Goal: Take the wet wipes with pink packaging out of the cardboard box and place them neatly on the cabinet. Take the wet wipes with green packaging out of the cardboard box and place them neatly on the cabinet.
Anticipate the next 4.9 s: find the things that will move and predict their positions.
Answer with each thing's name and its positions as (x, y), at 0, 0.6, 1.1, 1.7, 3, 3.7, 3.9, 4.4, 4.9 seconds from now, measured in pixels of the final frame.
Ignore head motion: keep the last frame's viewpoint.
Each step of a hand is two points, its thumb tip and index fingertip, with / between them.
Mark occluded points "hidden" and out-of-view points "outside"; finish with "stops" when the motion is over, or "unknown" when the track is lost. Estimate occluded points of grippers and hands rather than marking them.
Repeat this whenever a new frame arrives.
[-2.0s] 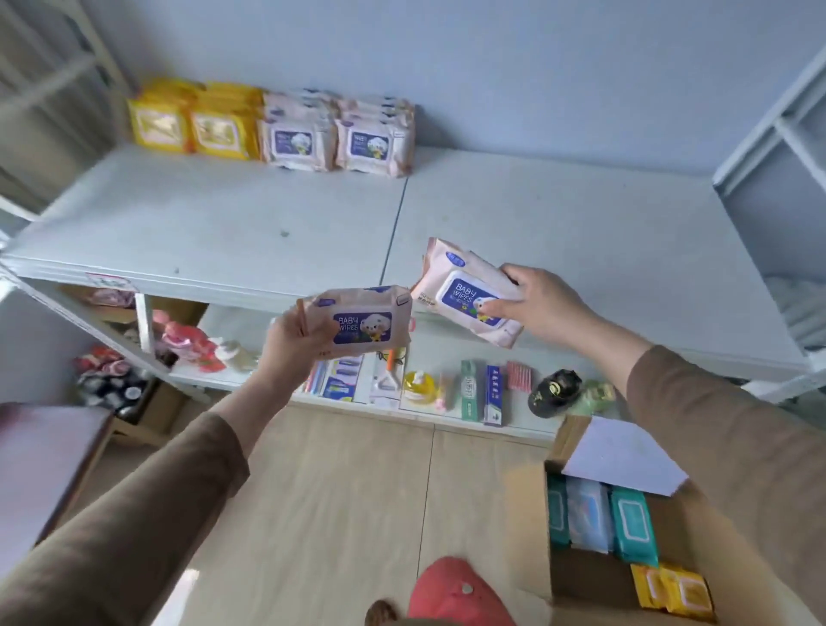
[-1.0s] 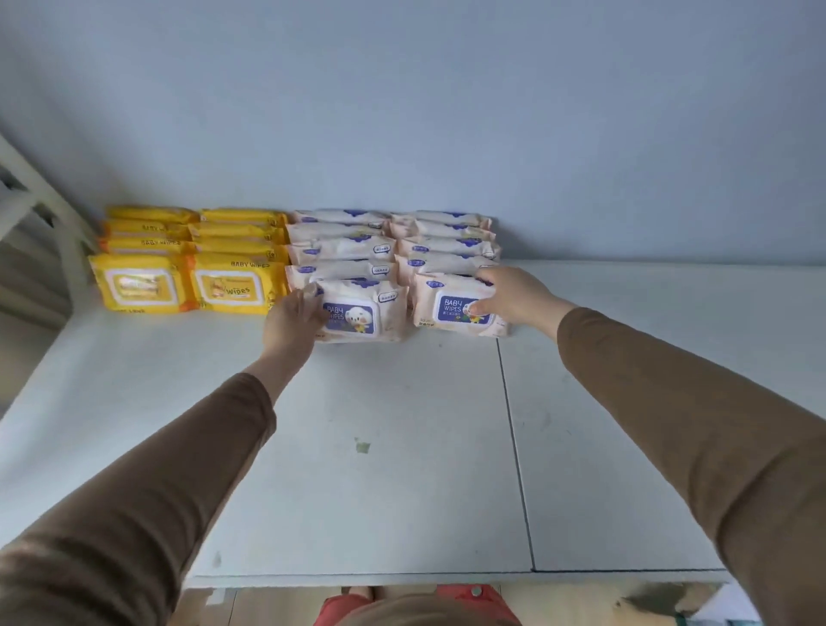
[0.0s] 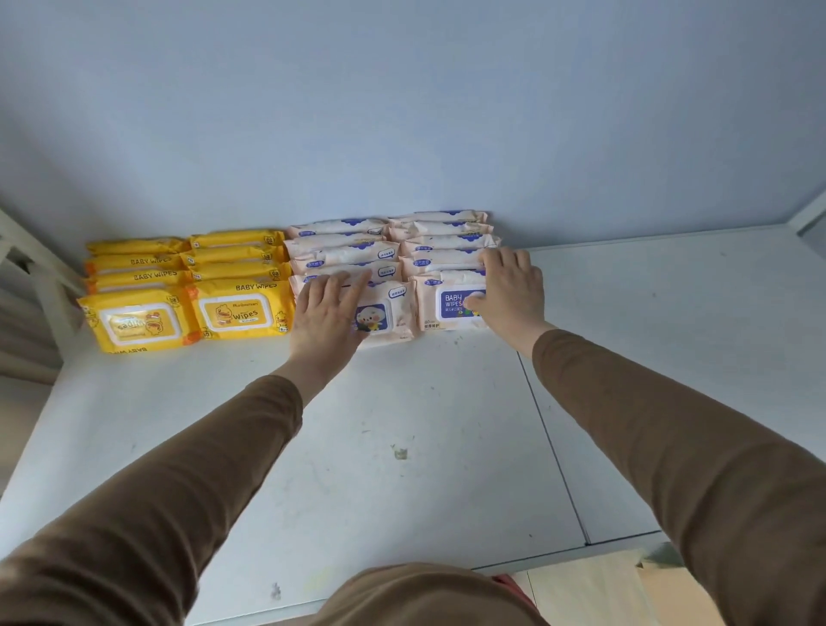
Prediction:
green wet wipes pack: (712, 610) (712, 610) (712, 610) (712, 610) (712, 610) (722, 622) (725, 625) outside outside
green wet wipes pack: (787, 595) (787, 595) (787, 595) (787, 595) (781, 582) (791, 590) (802, 597) outside outside
left hand: (365, 331)/(362, 271) (511, 352)/(519, 314) outside outside (716, 604)/(718, 586) (696, 597)/(703, 588) (707, 600)/(711, 593) outside outside
right hand: (471, 304)/(484, 272) (599, 359)/(606, 330) outside outside (789, 602)/(795, 590) (784, 605)/(786, 599) (795, 614)/(798, 605) outside outside

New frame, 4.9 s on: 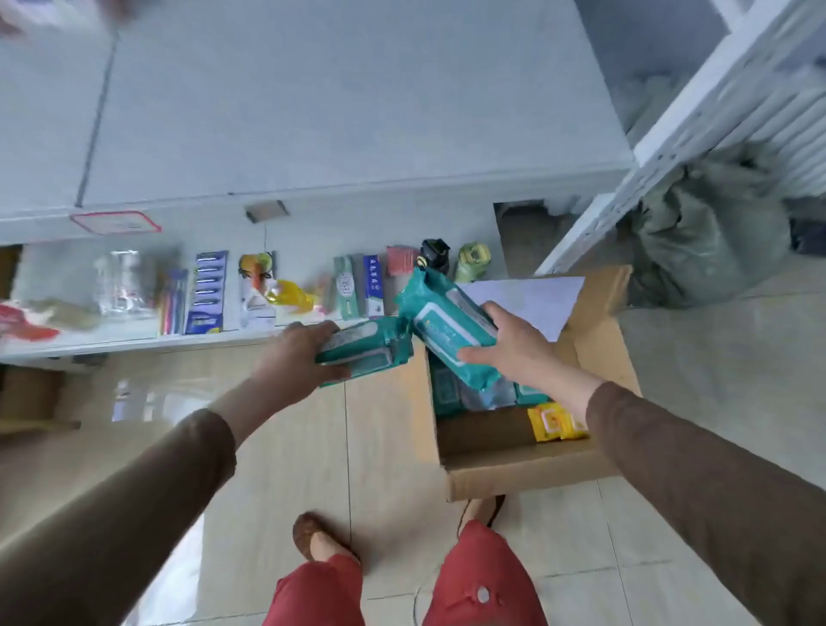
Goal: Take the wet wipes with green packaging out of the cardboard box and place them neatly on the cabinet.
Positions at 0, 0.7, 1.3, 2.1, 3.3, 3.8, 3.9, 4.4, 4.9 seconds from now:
green wet wipes pack: (365, 348) outside (93, 8) outside outside stops
green wet wipes pack: (449, 329) (94, 117) outside outside outside stops
left hand: (350, 372)/(338, 347) outside outside outside outside (270, 83)/(279, 56) (307, 121)/(320, 92) (474, 340)/(492, 316) (463, 382)/(466, 373)
right hand: (454, 355)/(472, 325) (26, 133)/(46, 78) outside outside outside (368, 99)/(374, 77) (407, 145)/(411, 123) (577, 357)/(579, 343) (561, 390)/(565, 383)

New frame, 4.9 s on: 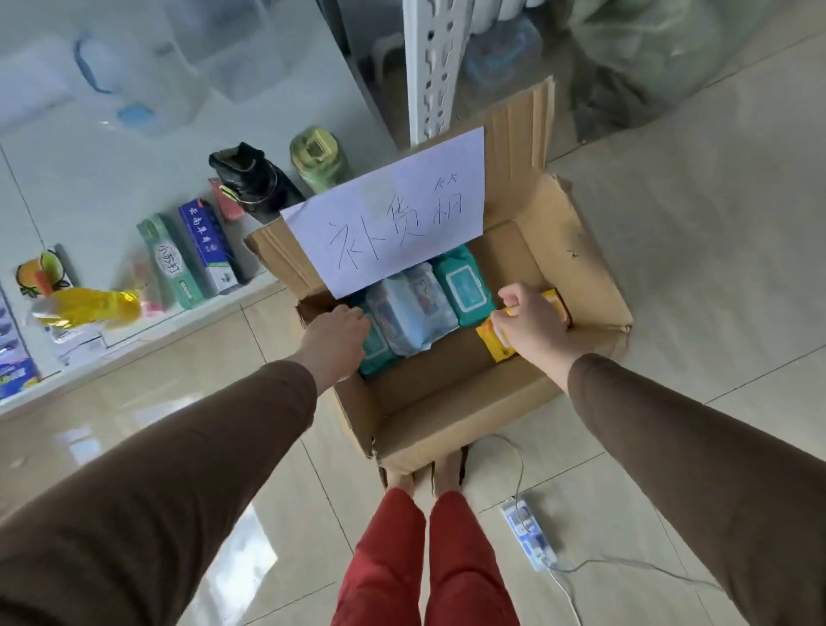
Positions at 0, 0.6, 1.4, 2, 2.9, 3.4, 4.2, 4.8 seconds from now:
green wet wipes pack: (373, 343) (374, 342) (403, 353) (11, 392) hidden outside outside hidden
green wet wipes pack: (463, 285) (465, 282) (478, 291) (184, 276) hidden outside outside outside
left hand: (361, 346)/(364, 330) (365, 333)/(385, 318) (383, 360)/(395, 332) outside unknown
right hand: (494, 312)/(499, 298) (460, 303)/(484, 286) (470, 303)/(485, 291) (249, 362)/(238, 255) unknown

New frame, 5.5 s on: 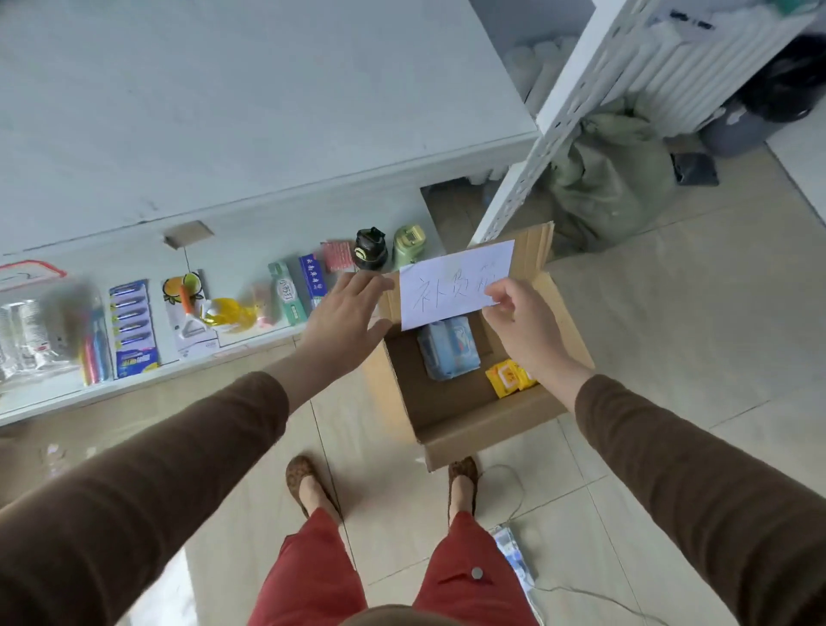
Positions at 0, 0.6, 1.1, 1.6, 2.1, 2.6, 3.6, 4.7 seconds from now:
blue wet wipes pack: (438, 351) (438, 351) (442, 358) (438, 374) (453, 368) (225, 289) outside outside
blue wet wipes pack: (461, 345) (461, 345) (462, 343) (455, 344) (499, 340) (336, 217) outside outside
left hand: (388, 320)/(390, 286) (444, 364)/(450, 340) (434, 342)/(444, 337) (420, 364)/(429, 358) (443, 383)/(435, 359) (219, 324)/(187, 274) outside outside
right hand: (488, 307)/(487, 294) (504, 358)/(509, 350) (458, 353)/(472, 352) (450, 357)/(460, 352) (503, 356)/(513, 339) (356, 258)/(364, 212) outside outside

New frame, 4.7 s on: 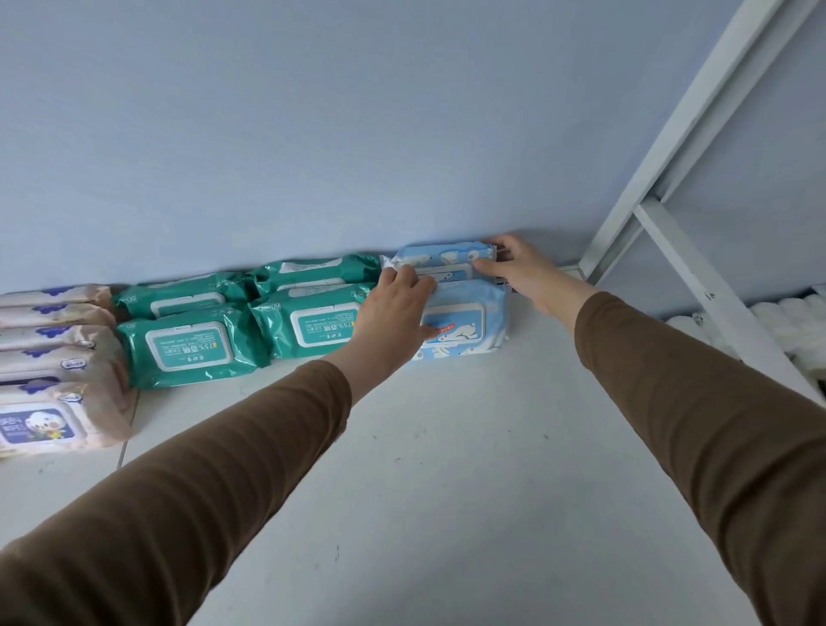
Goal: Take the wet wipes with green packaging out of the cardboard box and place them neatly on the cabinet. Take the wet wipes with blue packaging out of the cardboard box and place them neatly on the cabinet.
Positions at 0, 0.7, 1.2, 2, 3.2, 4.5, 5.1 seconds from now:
left hand: (441, 328)/(430, 283) (423, 337)/(414, 292) (402, 623)/(406, 569) outside outside outside outside
right hand: (472, 264)/(478, 250) (517, 288)/(520, 271) outside/(542, 600) outside outside outside outside

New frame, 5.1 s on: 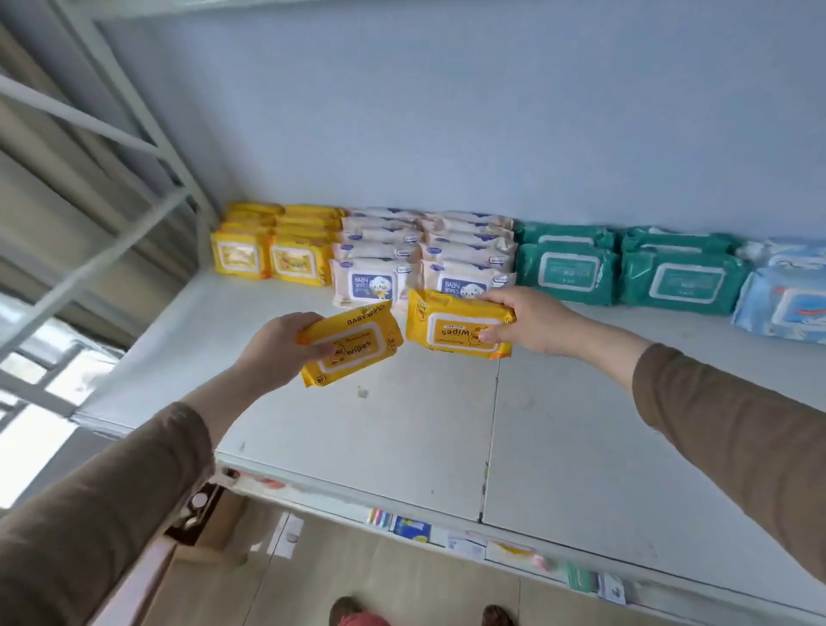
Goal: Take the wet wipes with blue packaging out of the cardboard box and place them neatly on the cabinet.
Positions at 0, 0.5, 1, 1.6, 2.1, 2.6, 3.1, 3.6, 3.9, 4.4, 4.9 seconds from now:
pink baby wipes pack: (466, 283) (466, 283) (466, 283) (466, 283) (466, 283) (466, 283) (466, 283) (463, 291) (460, 290) (445, 293) (445, 293)
yellow baby wipes pack: (350, 345) (230, 283) (238, 270) (242, 273) (234, 271) (234, 271) (234, 271) (234, 271) (234, 271) hidden hidden
yellow baby wipes pack: (460, 325) (308, 284) (293, 275) stops
left hand: (332, 349)/(333, 333) (206, 281)/(210, 268) (222, 268)/(224, 248) (247, 295)/(251, 228) (263, 298)/(264, 230) (345, 294)/(363, 233) (362, 293)/(377, 230) (451, 308)/(468, 252) (440, 305)/(460, 248) (523, 302)/(543, 244) (544, 295)/(562, 242)
right hand: (476, 337)/(471, 309) (310, 288)/(314, 274) (290, 273)/(305, 255) (285, 303)/(284, 236) (269, 292)/(282, 237) (363, 291)/(417, 267) (405, 279)/(416, 281) (472, 295)/(493, 282) (472, 292)/(491, 280) (604, 306)/(625, 293) (579, 300)/(599, 271)

